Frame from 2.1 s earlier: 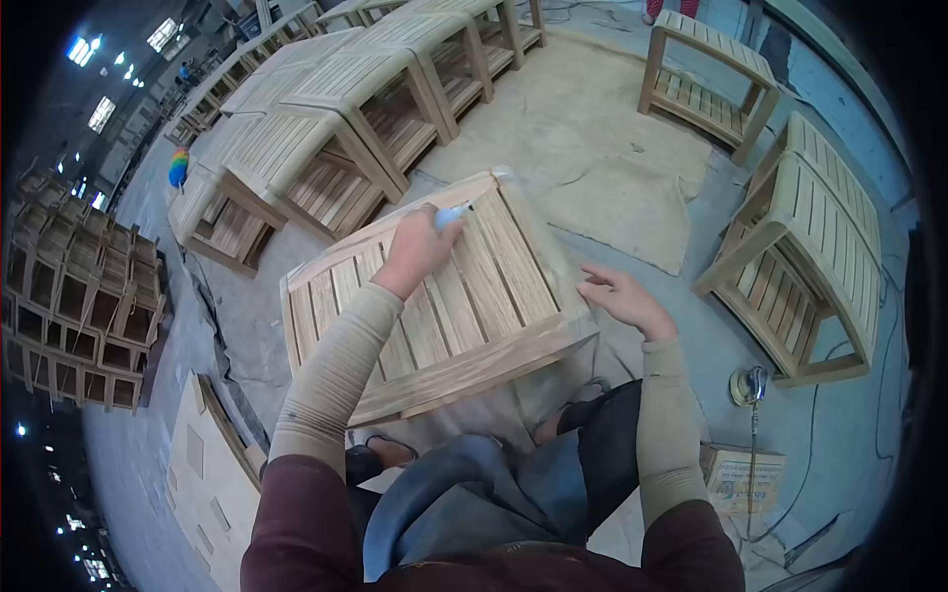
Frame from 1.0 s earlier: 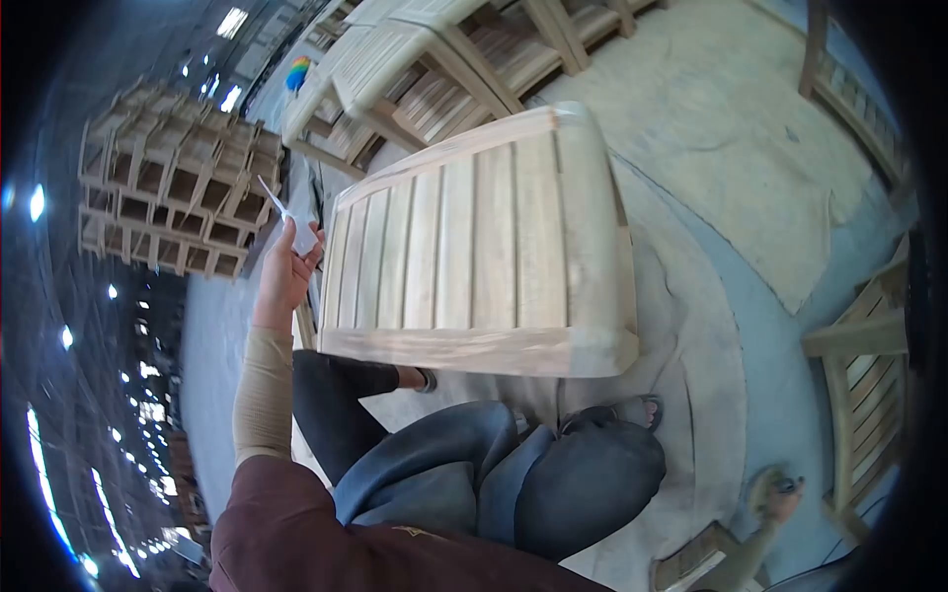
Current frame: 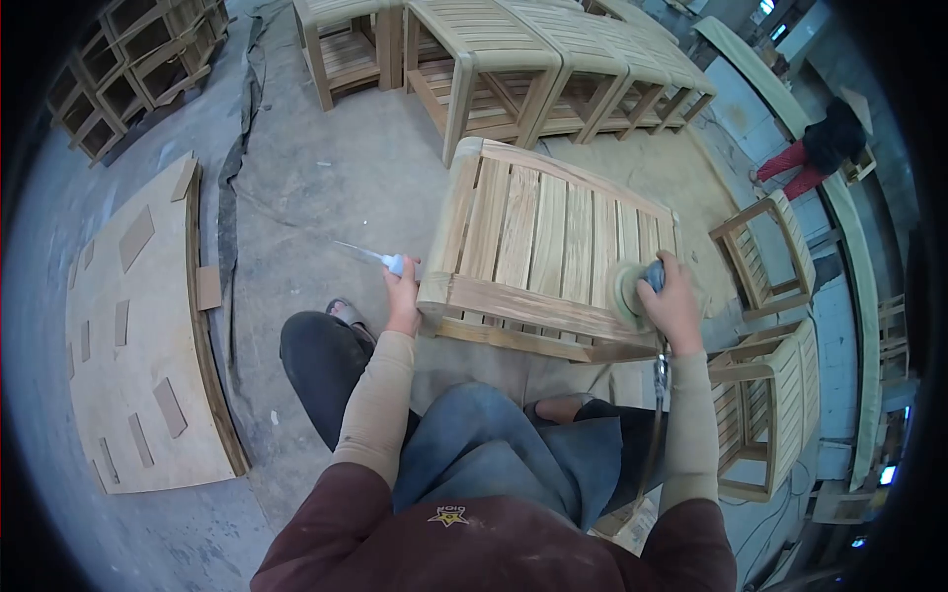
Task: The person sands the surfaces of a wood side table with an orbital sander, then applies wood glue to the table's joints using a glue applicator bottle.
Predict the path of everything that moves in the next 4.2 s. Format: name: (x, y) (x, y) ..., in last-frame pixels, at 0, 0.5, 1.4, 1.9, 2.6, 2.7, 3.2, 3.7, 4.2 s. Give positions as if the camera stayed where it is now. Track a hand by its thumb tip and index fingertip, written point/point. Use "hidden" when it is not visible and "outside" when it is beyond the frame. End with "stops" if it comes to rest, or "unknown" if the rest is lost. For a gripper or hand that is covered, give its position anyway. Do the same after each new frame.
white glue applicator bottle: (396, 265) (432, 283) (435, 283) stops
pneumatic orbital sander: (640, 289) (682, 300) (433, 235) (421, 227) (683, 270) (699, 268) (701, 278) (524, 237) (484, 280)
left hand: (406, 255)/(404, 257) (442, 271)/(438, 277) (443, 274)/(432, 274) (444, 270)/(435, 273) stops
right hand: (646, 284)/(664, 253) (690, 284)/(708, 276) (477, 268)/(493, 225) (470, 259)/(487, 215) (693, 268)/(715, 259) (705, 262)/(724, 261) (709, 274)/(730, 271) (539, 271)/(556, 230) (532, 307)/(538, 262)

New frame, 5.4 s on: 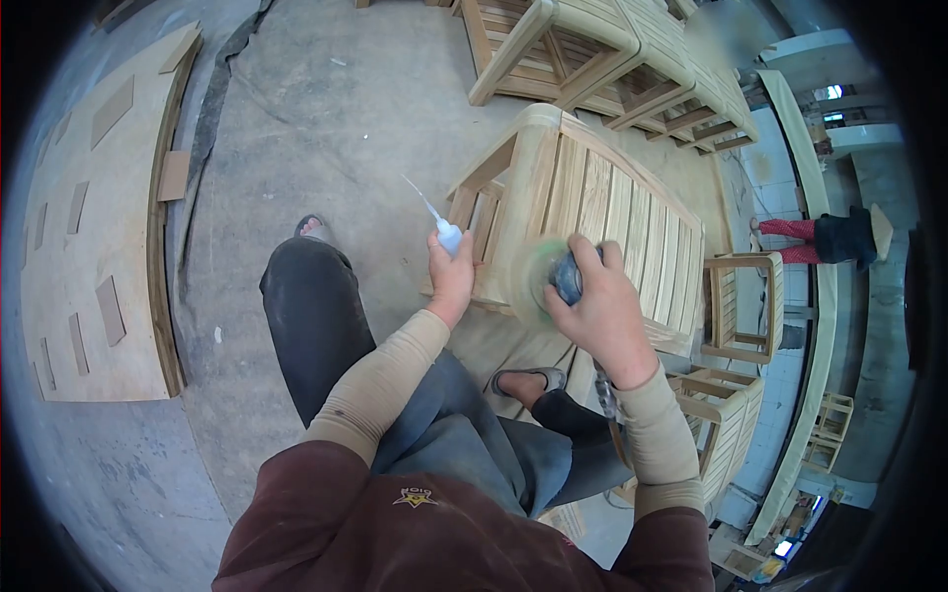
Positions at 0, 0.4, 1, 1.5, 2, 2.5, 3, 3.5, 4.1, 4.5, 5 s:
white glue applicator bottle: (449, 237) (449, 237) (448, 236) (389, 216) (462, 233) (407, 213) (318, 207) (406, 205) (490, 166) (497, 156) (494, 158)
pneumatic orbital sander: (550, 280) (526, 236) (539, 208) (543, 289) (709, 339) (585, 287) (455, 245) (705, 295) (715, 280) (709, 200) (699, 307)
left hand: (468, 232)/(450, 228) (467, 231)/(447, 227) (468, 236)/(451, 228) (414, 211)/(400, 211) (485, 231)/(466, 222) (423, 204)/(414, 209) (316, 187)/(316, 189) (429, 200)/(413, 195) (515, 173)/(501, 167) (519, 163)/(503, 155) (517, 167)/(500, 157)
right hand: (556, 289)/(571, 241) (529, 247)/(552, 202) (540, 214)/(565, 174) (542, 302)/(562, 258) (715, 334)/(731, 329) (584, 299)/(606, 253) (449, 268)/(429, 242) (701, 296)/(720, 278) (717, 278)/(731, 270) (712, 195)/(726, 191) (702, 303)/(722, 292)

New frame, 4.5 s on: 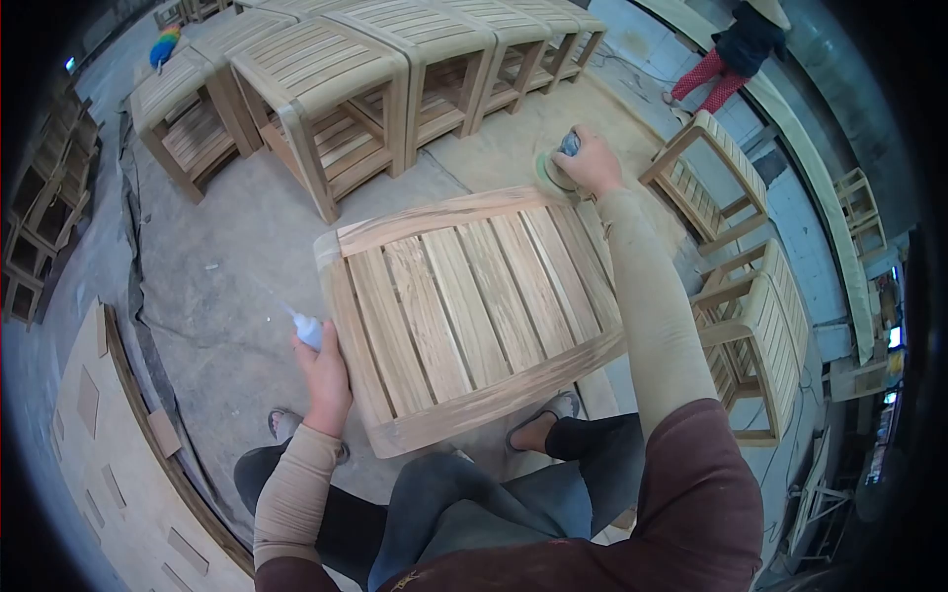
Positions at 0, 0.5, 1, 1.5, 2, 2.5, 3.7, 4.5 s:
pneumatic orbital sander: (560, 160) (619, 296) (544, 194) (572, 277) (527, 251) (511, 218) (503, 312) (435, 227)
right hand: (558, 154)/(573, 132) (617, 292)/(637, 257) (540, 189)/(556, 158) (569, 276)/(589, 236) (522, 251)/(539, 209) (506, 219)/(523, 181) (502, 313)/(518, 265) (429, 225)/(446, 181)

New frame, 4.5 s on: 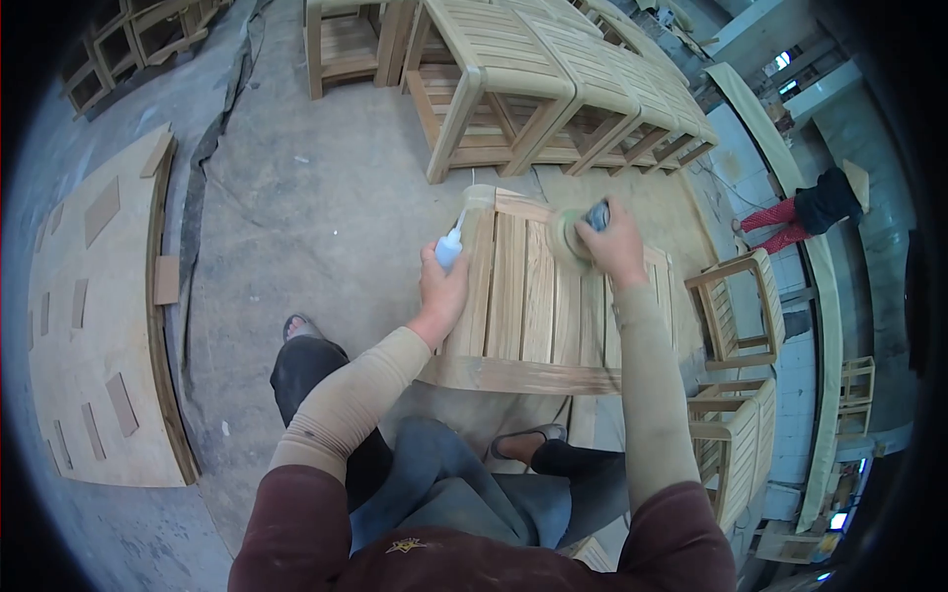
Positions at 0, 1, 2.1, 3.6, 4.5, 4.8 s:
white glue applicator bottle: (449, 249) (448, 249) (401, 239) (430, 255) (415, 248) (406, 245)
pneumatic orbital sander: (582, 229) (561, 236) (509, 291) (482, 165) (550, 187) (658, 254)
left hand: (460, 256)/(440, 245) (461, 255)/(445, 244) (414, 238)/(401, 235) (445, 254)/(434, 252) (431, 245)/(425, 247) (420, 242)/(416, 245)
right hand: (582, 226)/(604, 203) (558, 234)/(580, 205) (510, 299)/(533, 259) (481, 156)/(507, 137) (548, 175)/(573, 161) (653, 236)/(672, 231)

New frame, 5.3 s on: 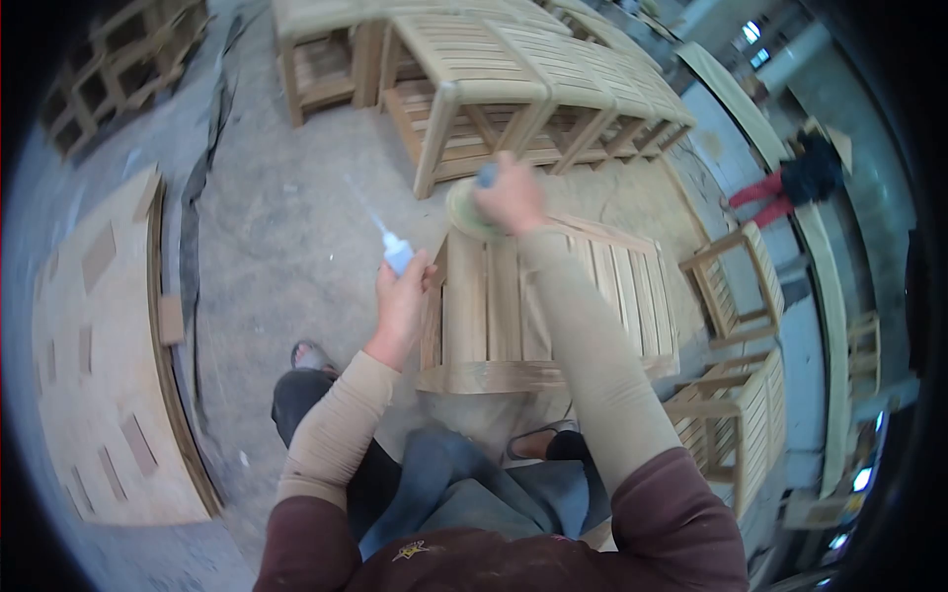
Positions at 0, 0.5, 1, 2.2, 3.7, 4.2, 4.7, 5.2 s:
white glue applicator bottle: (397, 253) (417, 236) (416, 239) (369, 233) (308, 234) (327, 225) (332, 213) (418, 272)
pneumatic orbital sander: (478, 198) (502, 192) (487, 175) (524, 212) (573, 209) (438, 197) (432, 207) (619, 218)
left hand: (423, 252)/(415, 251) (442, 235)/(434, 235) (443, 235)/(432, 233) (393, 226)/(385, 226) (328, 225)/(328, 224) (350, 217)/(346, 218) (353, 204)/(350, 206) (442, 272)/(428, 273)
right hand: (479, 187)/(498, 165) (507, 186)/(527, 169) (489, 171)/(511, 153) (522, 203)/(533, 178) (567, 211)/(581, 185) (431, 193)/(421, 169) (433, 209)/(418, 191) (619, 214)/(629, 197)

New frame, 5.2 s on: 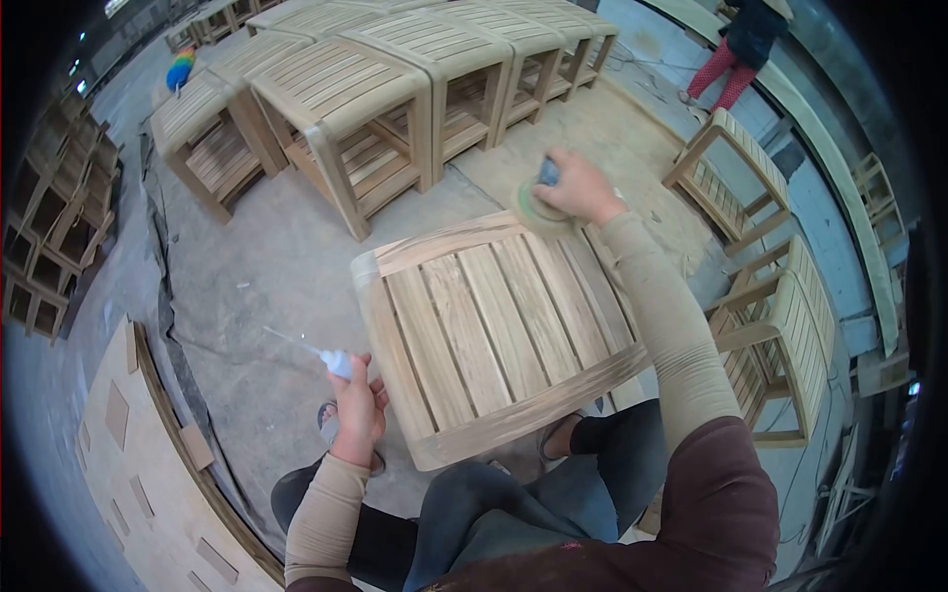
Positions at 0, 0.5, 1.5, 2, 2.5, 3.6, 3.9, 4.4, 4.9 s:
white glue applicator bottle: (338, 363) (355, 375) (318, 285) (364, 260) stops
pneumatic orbital sander: (542, 194) (523, 196) (597, 199) (597, 192) (527, 199) (522, 197) (542, 199) (625, 206) (621, 206)
slatted wooden side table: (504, 329) (492, 330) (488, 344) (497, 344) (489, 342) (474, 345) (482, 347) (505, 338) (501, 340)
left hand: (358, 355)/(352, 356) (369, 371)/(365, 364) (338, 279)/(326, 274) (387, 261)/(361, 258) stops
right hand: (539, 190)/(546, 162) (521, 187)/(534, 161) (601, 189)/(615, 171) (599, 178)/(615, 166) (536, 183)/(546, 164) (527, 181)/(538, 163) (548, 186)/(558, 167) (621, 188)/(626, 186) (619, 186)/(621, 187)

